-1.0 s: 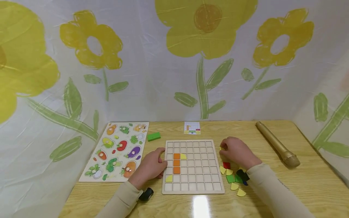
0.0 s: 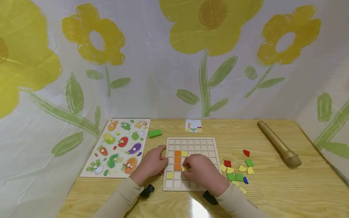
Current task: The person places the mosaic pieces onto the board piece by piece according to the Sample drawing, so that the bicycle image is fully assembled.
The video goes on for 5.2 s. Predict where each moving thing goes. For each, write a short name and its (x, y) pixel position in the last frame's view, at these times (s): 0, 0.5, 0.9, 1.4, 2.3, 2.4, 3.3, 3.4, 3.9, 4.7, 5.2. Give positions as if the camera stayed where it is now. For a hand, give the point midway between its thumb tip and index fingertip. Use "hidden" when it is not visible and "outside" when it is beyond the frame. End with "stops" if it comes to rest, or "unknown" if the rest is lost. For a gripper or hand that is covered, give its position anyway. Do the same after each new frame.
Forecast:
yellow quarter-circle tile: (184, 168) (176, 173) stops
yellow quarter-circle tile: (224, 168) (224, 168) (224, 168) (224, 168) hidden hidden (224, 166) (224, 166) (224, 166) (207, 167) (173, 178)
right hand: (180, 169) (173, 174) (174, 175) (174, 175) (197, 169) (205, 167) (220, 166) (220, 166) (220, 167) (203, 168) (171, 178)

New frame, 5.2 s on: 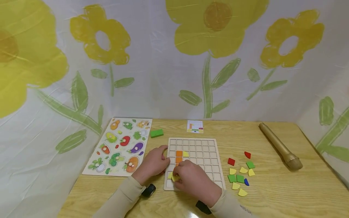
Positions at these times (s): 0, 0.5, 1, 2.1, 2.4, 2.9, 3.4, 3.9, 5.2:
yellow quarter-circle tile: (232, 171) (232, 171) (232, 171) (232, 171) (232, 171) (232, 171) (231, 170) (218, 169) (178, 182)
right hand: (173, 177) (167, 181) (167, 181) (217, 170) (228, 170) (226, 171) (224, 170) (211, 169) (173, 181)

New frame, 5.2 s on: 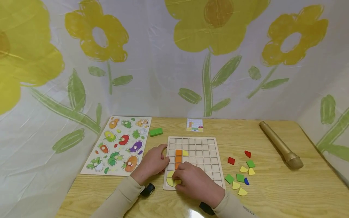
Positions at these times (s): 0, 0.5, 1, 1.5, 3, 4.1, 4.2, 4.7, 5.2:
green square tile: (230, 179) (230, 179) (230, 179) hidden (232, 177) (187, 173) stops
right hand: (173, 181) (174, 180) (174, 179) (201, 175) (225, 177) (182, 173) stops

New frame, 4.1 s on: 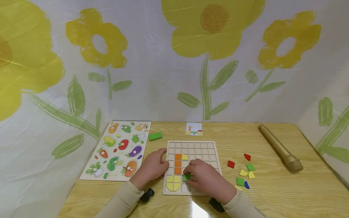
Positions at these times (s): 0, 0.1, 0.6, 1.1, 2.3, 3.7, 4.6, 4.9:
green square tile: (240, 182) (240, 182) (240, 182) (240, 182) (240, 180) (216, 174) (194, 177) (193, 178)
right hand: (182, 177) (181, 177) (180, 178) (180, 178) (227, 179) (211, 174) (189, 176) (189, 176)

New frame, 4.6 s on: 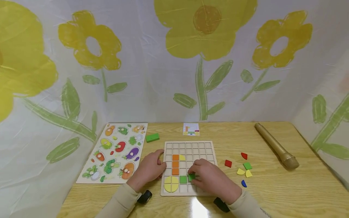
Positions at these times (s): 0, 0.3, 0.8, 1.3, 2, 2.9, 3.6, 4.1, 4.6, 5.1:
green square tile: (247, 166) (247, 166) (247, 166) (247, 166) (247, 166) (248, 165) (249, 166) (235, 164) (208, 175) (200, 178)
right hand: (186, 177) (186, 177) (185, 178) (185, 178) (187, 177) (241, 166) (241, 166) (226, 165) (202, 176) (194, 179)

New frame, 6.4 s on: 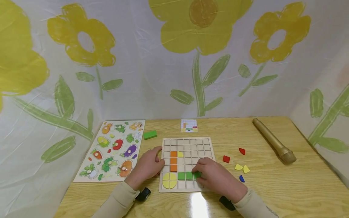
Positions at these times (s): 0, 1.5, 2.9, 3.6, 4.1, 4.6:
red quarter-circle tile: (242, 151) (242, 151) (242, 151) (233, 155) (208, 164) (204, 168)
right hand: (190, 175) (193, 172) (238, 152) (227, 155) (204, 165) (199, 168)

